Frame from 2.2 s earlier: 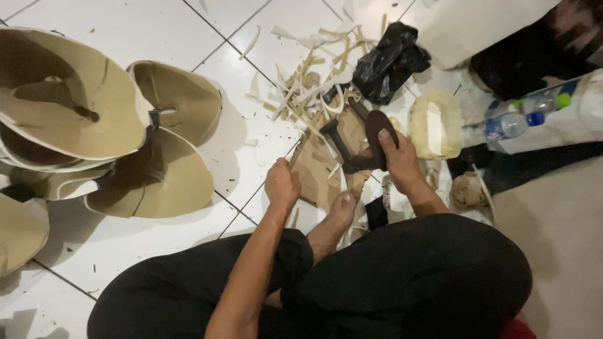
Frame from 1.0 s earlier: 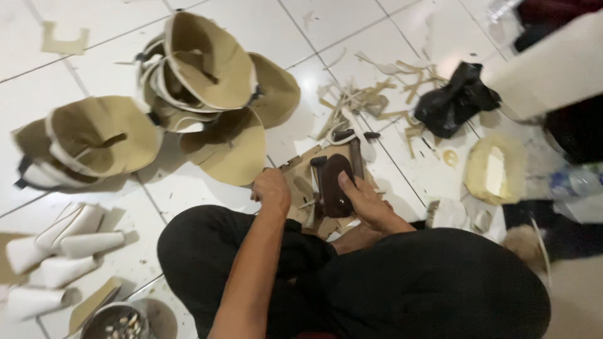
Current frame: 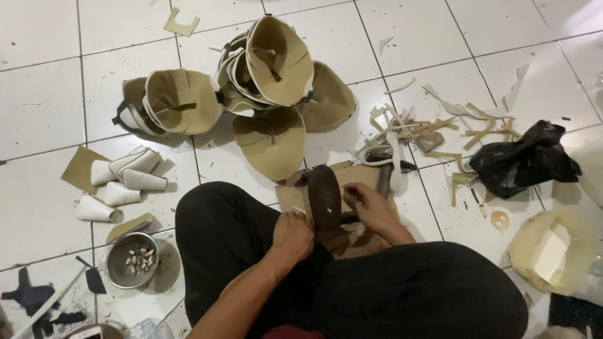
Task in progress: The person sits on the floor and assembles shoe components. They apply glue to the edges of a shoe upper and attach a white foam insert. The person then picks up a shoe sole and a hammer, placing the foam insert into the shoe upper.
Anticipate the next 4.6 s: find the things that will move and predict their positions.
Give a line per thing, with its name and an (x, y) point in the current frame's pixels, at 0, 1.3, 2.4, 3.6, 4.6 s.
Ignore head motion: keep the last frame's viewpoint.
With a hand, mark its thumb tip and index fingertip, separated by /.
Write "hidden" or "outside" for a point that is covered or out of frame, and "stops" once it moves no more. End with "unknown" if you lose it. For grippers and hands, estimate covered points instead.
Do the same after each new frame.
dark iron shoe anvil: (324, 200) (314, 201) (314, 195) (308, 193) hidden
white and navy shoe upper: (270, 141) (270, 141) (270, 141) (257, 124) (314, 169)
left hand: (311, 228)/(307, 223) (328, 231)/(316, 222) (280, 181)/(282, 178) (250, 142)/(251, 132) (271, 185)/(267, 161)
right hand: (344, 193)/(344, 186) (383, 186)/(382, 178) (340, 166)/(335, 160) (322, 176)/(323, 165) (344, 175)/(343, 158)

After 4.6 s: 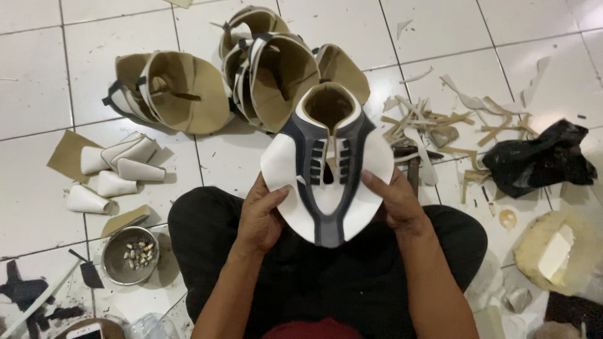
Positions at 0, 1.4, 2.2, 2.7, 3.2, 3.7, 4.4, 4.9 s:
white and navy shoe upper: (327, 168) (233, 151) stops
white foam shoe tongue: (140, 170) (140, 170) (144, 179) (180, 198) (214, 216) (314, 210) (313, 210) (325, 198)
white foam shoe tongue: hidden hidden hidden (150, 227) (179, 239) (288, 221) (281, 221) (209, 216)
left hand: (286, 189)/(281, 161) (205, 170)/(185, 150) (124, 172)/(122, 177) (159, 185)/(155, 183) (202, 188)/(202, 184) (289, 223)/(292, 187) (286, 225)/(290, 188) (224, 218)/(211, 205)
right hand: (365, 179)/(362, 159) (352, 166)/(347, 163) (346, 166)/(343, 163) (349, 170)/(346, 166) (346, 174)/(340, 166) (320, 196)/(320, 191) (323, 197)/(318, 190) (337, 185)/(336, 177)

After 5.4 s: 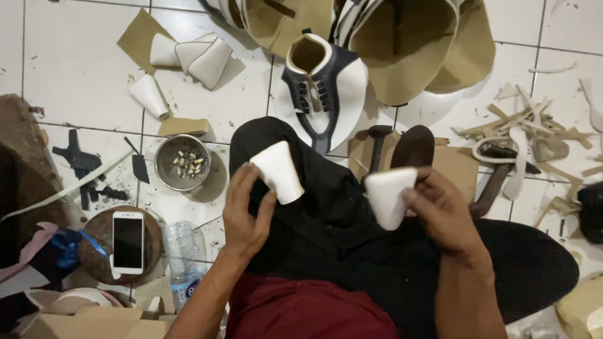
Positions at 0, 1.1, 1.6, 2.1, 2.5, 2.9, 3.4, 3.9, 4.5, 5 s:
white foam shoe tongue: (390, 196) (342, 198) (350, 207) (349, 203) (352, 198) (355, 193) (360, 189) (356, 189) (358, 185) (363, 184)
white foam shoe tongue: (279, 171) (336, 227) stops
left hand: (272, 193)/(255, 167) (346, 198)/(342, 177) (351, 192)/(352, 191) (351, 182)/(350, 182) (350, 193)/(347, 188) (353, 190)/(351, 184) (353, 190)/(345, 187) (351, 196)/(349, 182) (349, 200)/(347, 179) (347, 202)/(349, 191)
right hand: (408, 192)/(407, 178) (354, 199)/(351, 191) (360, 197)/(363, 206) (354, 196)/(356, 198) (362, 192)/(363, 189) (354, 196)/(353, 188) (364, 188)/(359, 182) (357, 198)/(358, 180) (352, 206)/(357, 177) (356, 207)/(364, 186)

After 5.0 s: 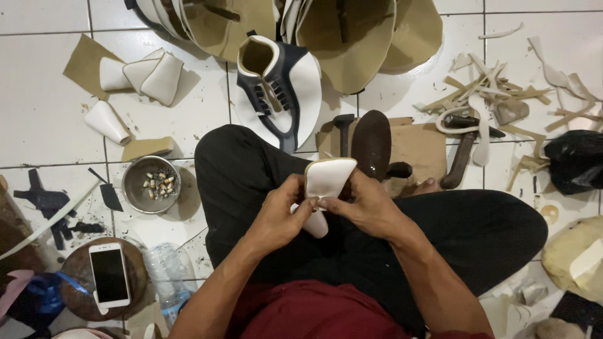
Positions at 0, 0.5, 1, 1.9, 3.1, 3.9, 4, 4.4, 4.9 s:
white foam shoe tongue: (328, 179) (327, 180) (317, 167) (305, 175) (215, 183) (212, 175) stops
white foam shoe tongue: (163, 78) (163, 78) (163, 78) (163, 78) (163, 78) (163, 78) (164, 84) (289, 195) (296, 172)
tan-backed white shoe tongue: (138, 73) (138, 73) (138, 73) (138, 73) (138, 73) (136, 75) (137, 78) (298, 227) (312, 221)
left hand: (313, 199)/(314, 188) (315, 197)/(310, 188) (314, 193)/(310, 183) (311, 196)/(299, 175) (227, 201)/(221, 177) (159, 97)/(151, 95) (162, 97)/(151, 93) (288, 193)/(287, 158) (288, 154)/(291, 149)
right hand: (322, 203)/(328, 181) (325, 198)/(336, 182) (330, 195)/(325, 180) (318, 211)/(316, 180) (280, 151)/(300, 121) (302, 181)/(302, 164) (301, 184)/(301, 168) (310, 186)/(306, 165) (308, 222)/(308, 189)

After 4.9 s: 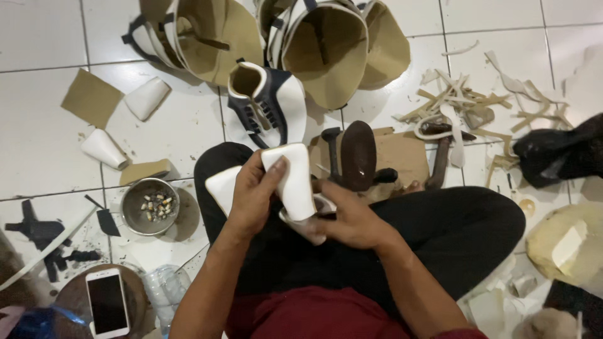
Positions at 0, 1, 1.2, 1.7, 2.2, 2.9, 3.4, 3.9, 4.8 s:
white foam shoe tongue: (290, 179) (268, 169) (275, 176) (276, 177) (277, 165) (281, 162) (281, 159) (282, 157) (276, 161)
tan-backed white shoe tongue: (309, 222) (198, 117) stops
tan-backed white shoe tongue: (323, 204) (234, 138) stops
left hand: (283, 162)/(285, 157) (264, 168)/(257, 160) (262, 161)/(262, 164) (265, 150)/(264, 160) (277, 166)/(276, 163) (277, 174)/(275, 163) (273, 170)/(270, 160) (278, 172)/(274, 160) (281, 190)/(274, 174)
right hand: (306, 222)/(303, 192) (267, 158)/(271, 153) (273, 154)/(277, 159) (274, 157)/(273, 159) (277, 160)/(276, 156) (281, 166)/(281, 160) (280, 162)/(279, 163) (290, 162)/(291, 168) (270, 189)/(274, 176)

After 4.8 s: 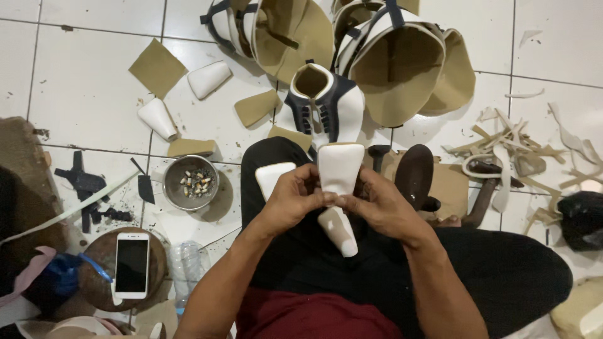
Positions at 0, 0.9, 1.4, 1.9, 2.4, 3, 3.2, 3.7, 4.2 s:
white foam shoe tongue: (272, 178) (272, 178) (272, 178) (272, 178) (274, 180) (311, 170) (326, 174) (330, 153) (316, 145)
white foam shoe tongue: (339, 169) (311, 149) (317, 152) (286, 143) (229, 129) (231, 134) stops
left hand: (335, 198)/(331, 181) (309, 169)/(307, 155) (308, 165)/(313, 156) (276, 163)/(275, 138) (226, 145)/(215, 128) (278, 168)/(280, 145) (318, 199)/(312, 175) (307, 171)/(309, 151) (298, 168)/(302, 147)
right hand: (332, 195)/(337, 183) (337, 166)/(328, 154) (331, 151)/(324, 143) (321, 159)/(317, 145) (279, 202)/(298, 181) (309, 189)/(310, 174) (319, 193)/(322, 181) (368, 164)/(366, 149) (333, 126)/(342, 123)

